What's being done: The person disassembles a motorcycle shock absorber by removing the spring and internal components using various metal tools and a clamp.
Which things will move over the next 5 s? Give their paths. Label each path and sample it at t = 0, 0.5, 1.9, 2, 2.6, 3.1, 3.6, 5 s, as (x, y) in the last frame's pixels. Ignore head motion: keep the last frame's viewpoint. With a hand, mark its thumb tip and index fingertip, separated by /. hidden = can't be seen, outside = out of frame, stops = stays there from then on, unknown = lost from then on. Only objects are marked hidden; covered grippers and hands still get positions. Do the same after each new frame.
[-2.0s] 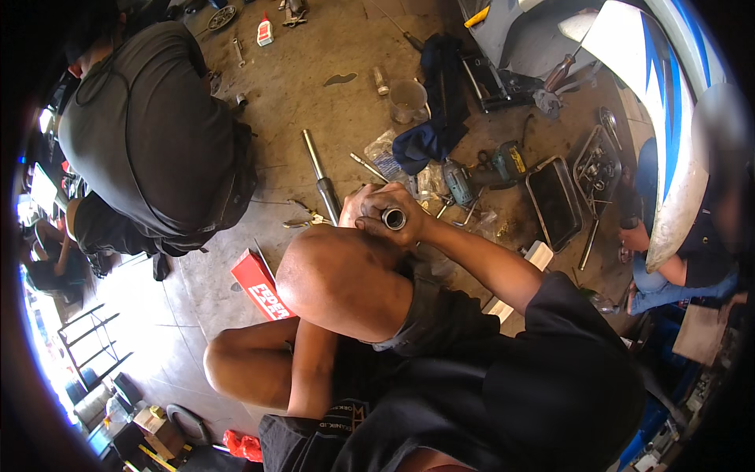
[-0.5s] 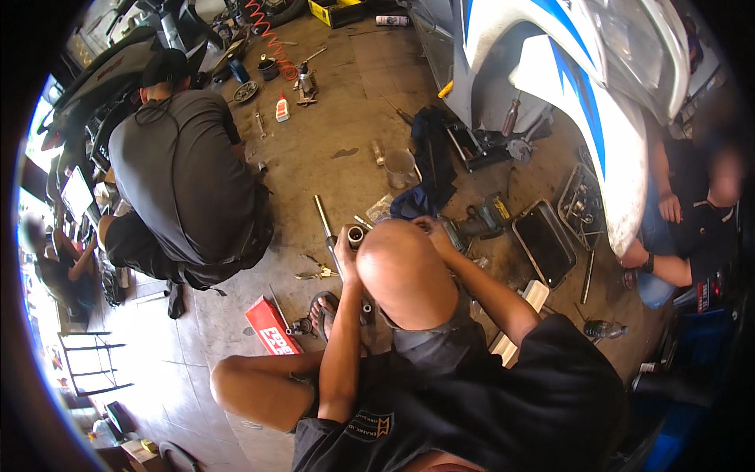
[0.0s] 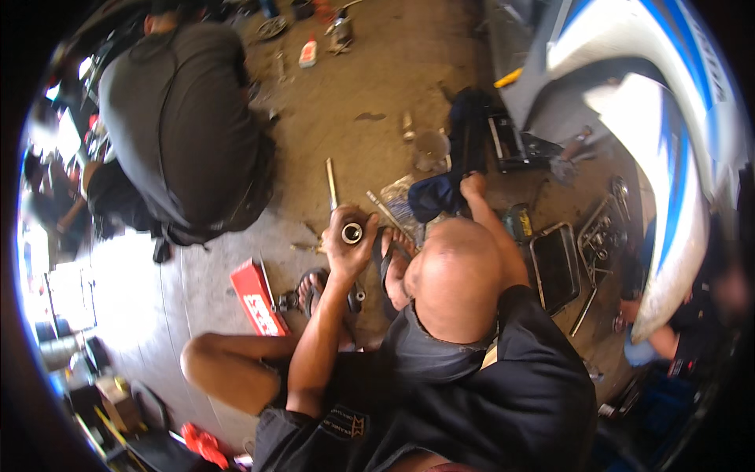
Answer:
motorcycle fork tube with open top: (352, 232) (368, 239) (352, 229) (351, 229) (360, 226) hidden hidden (374, 218)
long steel coil spring: hidden (493, 138) (428, 155) (427, 154) (431, 154) (428, 170) (381, 157) (364, 228)
left hand: (372, 215)/(360, 213) (390, 221)/(379, 228) (369, 215)/(359, 223) (368, 216)/(358, 222) (375, 220)/(364, 217) (382, 223)/(373, 214) (378, 221)/(365, 205) (388, 219)/(375, 211)
right hand: (465, 175)/(469, 174) (496, 151)/(501, 158) (365, 210)/(324, 208) (366, 211)/(327, 208) (361, 229)/(356, 224) (359, 250)/(358, 237) (348, 247)/(344, 236) (352, 244)/(352, 235)

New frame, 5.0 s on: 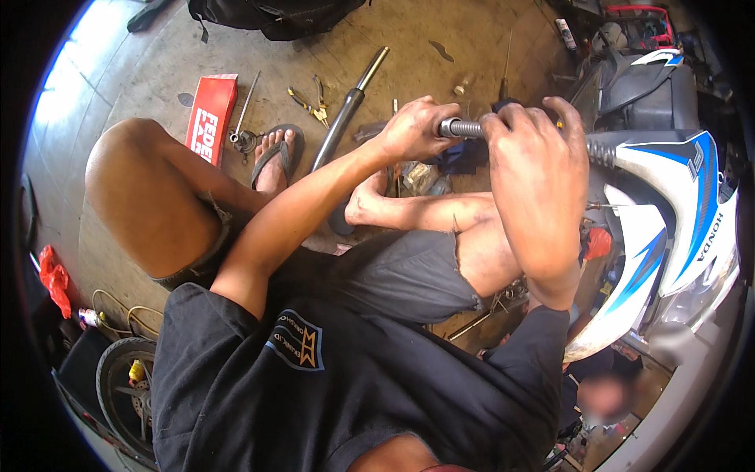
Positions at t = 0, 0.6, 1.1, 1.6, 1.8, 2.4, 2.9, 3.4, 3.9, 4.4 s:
motorcycle fork tube with open top: (444, 127) (440, 123) (440, 122) (439, 122) (439, 122) (429, 120) (419, 115) (402, 125) (355, 200) (375, 224)
long steel coil spring: (525, 137) (496, 124) (481, 123) (474, 125) (468, 124) (462, 117) (456, 110) (409, 123) (357, 202) (377, 226)
left hand: (454, 139)/(451, 123) (457, 135)/(449, 119) (456, 133)/(451, 119) (460, 135)/(451, 116) (458, 135)/(455, 115) (449, 134)/(444, 114) (434, 128)/(435, 101) (399, 124)/(396, 109) (367, 195)/(364, 189) (368, 193)/(369, 194)
right hand: (498, 137)/(497, 130) (502, 130)/(503, 119) (499, 133)/(492, 103) (483, 129)/(481, 107) (471, 129)/(469, 109) (460, 130)/(460, 106) (449, 132)/(460, 98) (382, 103)/(385, 114) (332, 186)/(346, 198) (365, 206)/(377, 220)

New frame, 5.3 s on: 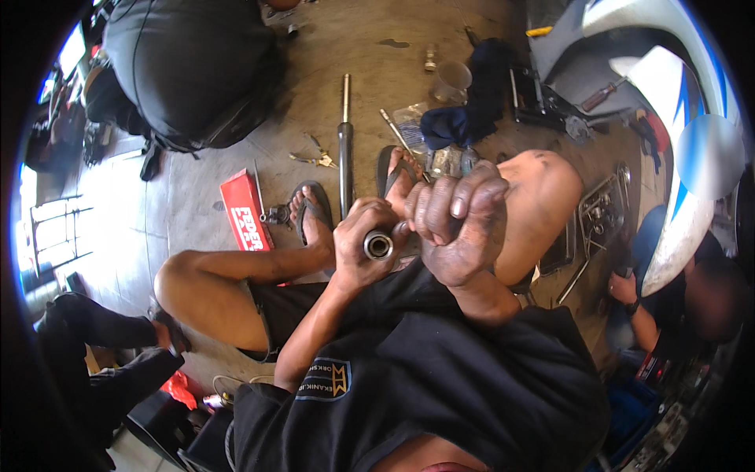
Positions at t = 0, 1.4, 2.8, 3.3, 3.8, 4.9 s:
left hand: (404, 230)/(388, 223) (376, 225)/(406, 229) (422, 252)/(398, 221) stops
right hand: (492, 191)/(455, 208) (543, 98)/(545, 101) (387, 276)/(390, 227) (385, 275)/(383, 230) (386, 271)/(386, 216) (387, 276)/(384, 207)

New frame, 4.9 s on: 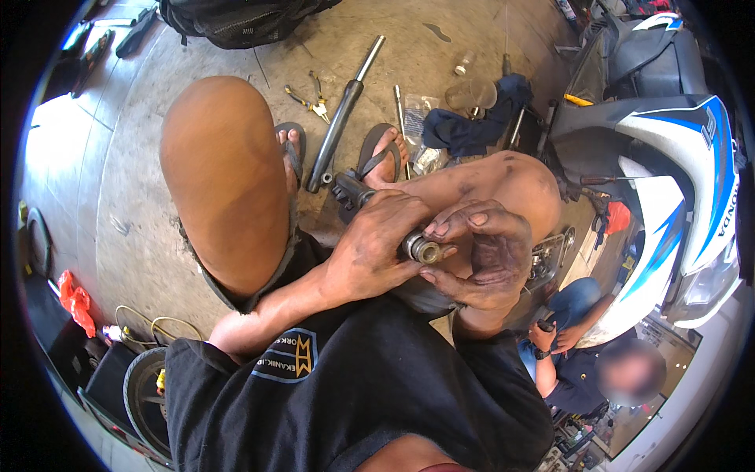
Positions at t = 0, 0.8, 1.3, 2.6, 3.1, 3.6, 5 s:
motorcycle fork tube with open top: (385, 221) (393, 223) (430, 229) (425, 224) (435, 215) (432, 204) (406, 210)
small round metal fork cap: (428, 251) (426, 246) (448, 255) (438, 251) (446, 247) (449, 235) (430, 249)
left hand: (442, 255)/(432, 221) (434, 254)/(422, 226) (427, 282)/(410, 226) (412, 272)/(401, 220) (415, 263)/(410, 221) (423, 248)/(414, 231) (419, 278)/(419, 240)
right hand: (415, 277)/(469, 216) (424, 250)/(457, 185) (594, 262)/(609, 241) (561, 229)/(566, 220) (554, 215)/(559, 211) (543, 194)/(546, 187) (538, 160)/(543, 159)

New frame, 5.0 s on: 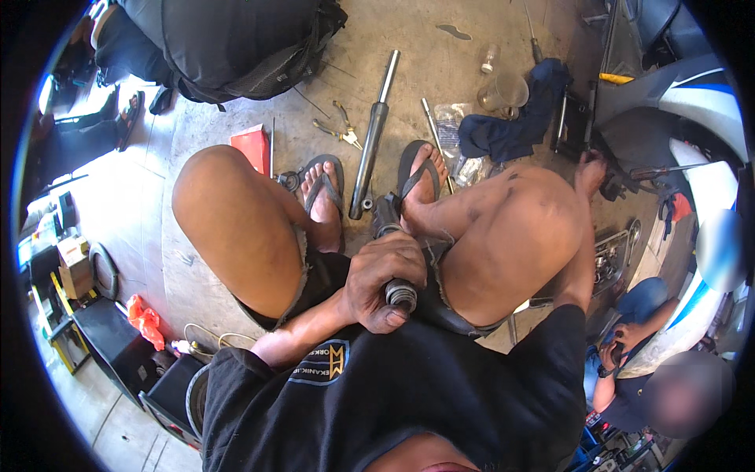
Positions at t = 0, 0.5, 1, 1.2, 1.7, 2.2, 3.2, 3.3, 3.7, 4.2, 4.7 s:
motorcycle fork tube with open top: (393, 255) (392, 261) (388, 247) (385, 252) (402, 292) (404, 288) (392, 283) (392, 283) (392, 283) hidden hidden
small round metal fork cap: (403, 300) (391, 294) (372, 287) (390, 286) (396, 300) (400, 308) (398, 307) (398, 307) (398, 307) hidden hidden
metal clamp press tool with long handle: (285, 181) (285, 181) (285, 181) (285, 181) (285, 181) (285, 181) (233, 203) (225, 208) (211, 259) (457, 344) (443, 337)
left hand: (402, 325)/(417, 280) (370, 337)/(393, 267) (388, 323)/(379, 249) (409, 317)/(397, 262) (424, 310)/(419, 289) (396, 310)/(391, 287) (238, 211)/(232, 205) (231, 214)/(225, 205) (224, 301)/(197, 258) (396, 379)/(408, 355) (395, 354)/(412, 325)
right hand: (584, 151)/(590, 149) (469, 140)/(470, 140) (487, 181)/(492, 180) (495, 197)/(500, 194) (573, 186)/(578, 177) (565, 225)/(577, 211) (556, 229)/(569, 214) (554, 230)/(568, 215) (508, 290)/(546, 263) (484, 350)/(517, 332) (465, 360)/(502, 335)

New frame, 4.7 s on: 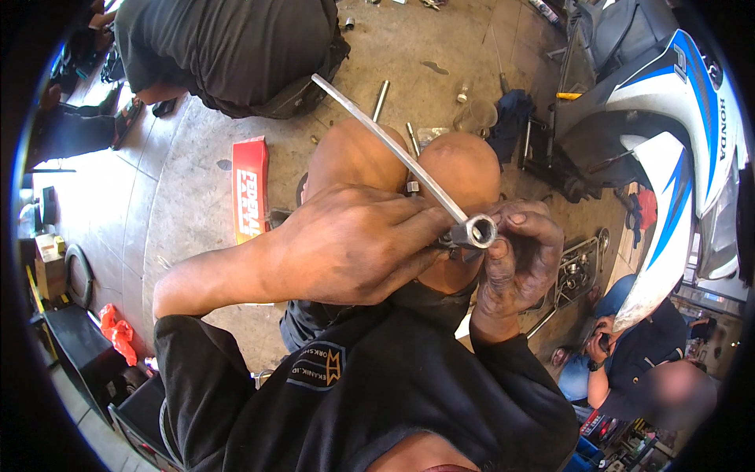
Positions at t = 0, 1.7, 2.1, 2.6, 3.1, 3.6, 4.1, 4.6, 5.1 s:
metal clamp press tool with long handle: (465, 235) (440, 233) (428, 244) (439, 242) (434, 231) (428, 232) (432, 236) (435, 232) (434, 229)
left hand: (427, 257)/(441, 220) (416, 256)/(418, 206) (414, 254)/(414, 211) (424, 255)/(425, 207) (422, 258)/(419, 203) (424, 258)/(417, 196) (423, 256)/(418, 200) (427, 257)/(421, 199) (428, 260)/(425, 204)
right hand: (487, 245)/(509, 214) (530, 294)/(559, 241) (464, 441)/(468, 357) (491, 429)/(514, 335) (487, 367)/(502, 223) (468, 442)/(425, 343) (446, 423)/(453, 311) (486, 407)/(486, 292) (499, 353)/(532, 198)

